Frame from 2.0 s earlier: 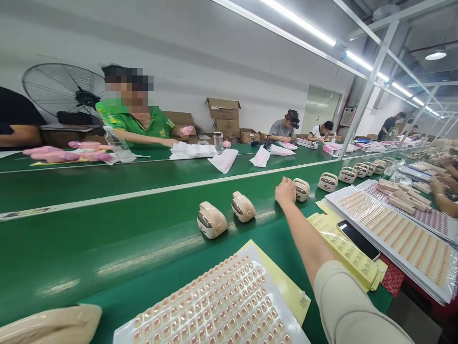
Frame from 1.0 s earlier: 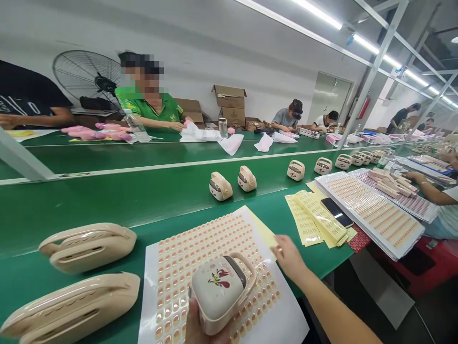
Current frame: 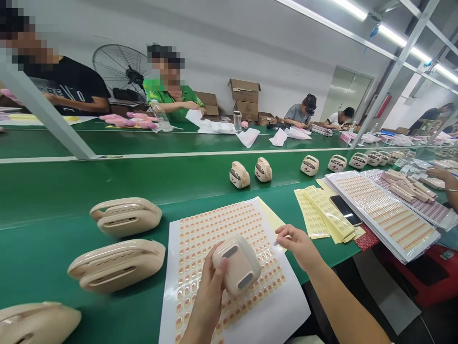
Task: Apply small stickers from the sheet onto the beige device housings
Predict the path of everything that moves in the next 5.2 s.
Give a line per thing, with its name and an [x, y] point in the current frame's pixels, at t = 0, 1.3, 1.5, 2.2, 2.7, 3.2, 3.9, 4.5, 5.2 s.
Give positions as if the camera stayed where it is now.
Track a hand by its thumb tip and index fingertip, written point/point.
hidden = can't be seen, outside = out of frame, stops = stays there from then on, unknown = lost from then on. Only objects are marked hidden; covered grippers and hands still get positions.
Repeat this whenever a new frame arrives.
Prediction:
small translucent film piece: [276, 242] [240, 259] [239, 260] [243, 263] [243, 257] [239, 257] [234, 258] [237, 259] [239, 261]
right hand: [275, 239]/[279, 244] [246, 257]/[245, 260] [246, 257]/[245, 261] [248, 264]/[250, 273] [239, 259]/[246, 258] [239, 258]/[242, 257] [238, 259]/[241, 257] [241, 260]/[244, 269] [236, 262]/[243, 259]

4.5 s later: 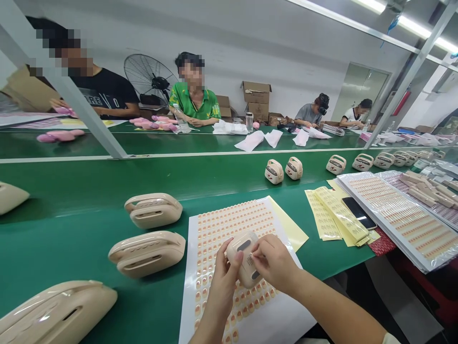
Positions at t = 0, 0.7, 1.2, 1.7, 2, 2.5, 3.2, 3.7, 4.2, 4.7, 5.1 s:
right hand: [255, 257]/[257, 265] [250, 258]/[257, 256] [250, 254]/[255, 254] [253, 261]/[253, 266] [258, 251]/[263, 253] [253, 255]/[256, 254] [253, 257]/[258, 263] [247, 257]/[255, 256] [250, 254]/[254, 254] [249, 254]/[252, 253] [250, 264]/[257, 266]

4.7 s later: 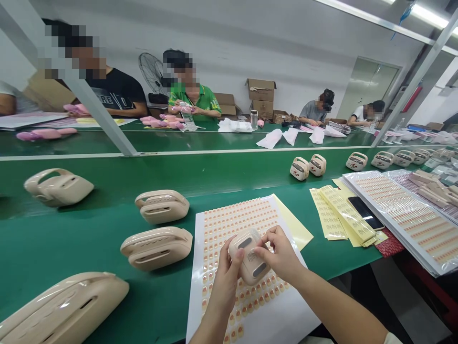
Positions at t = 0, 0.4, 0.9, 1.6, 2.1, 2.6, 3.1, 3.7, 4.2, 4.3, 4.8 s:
right hand: [254, 251]/[257, 250] [255, 261]/[261, 264] [253, 256]/[260, 256] [253, 255]/[259, 257] [252, 255]/[260, 258] [253, 256]/[264, 256] [252, 259]/[263, 257] [253, 255]/[261, 257] stops

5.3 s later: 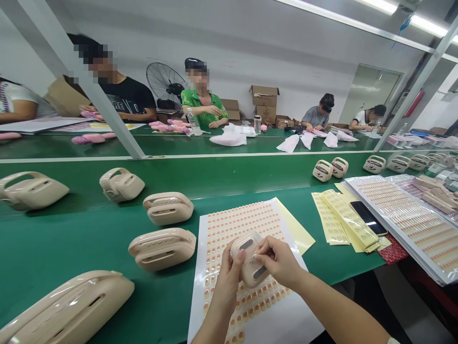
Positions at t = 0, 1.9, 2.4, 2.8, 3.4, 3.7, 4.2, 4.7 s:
beige speaker housing with handle: [251, 258] hidden [200, 290] [209, 271] [228, 283] [229, 283] [225, 290] hidden
right hand: [256, 258]/[261, 260] [292, 252]/[287, 246] [246, 325]/[244, 331] [245, 318]/[245, 308] [246, 273]/[249, 282] [248, 274]/[251, 286] [260, 267]/[263, 257] [244, 312]/[247, 319]

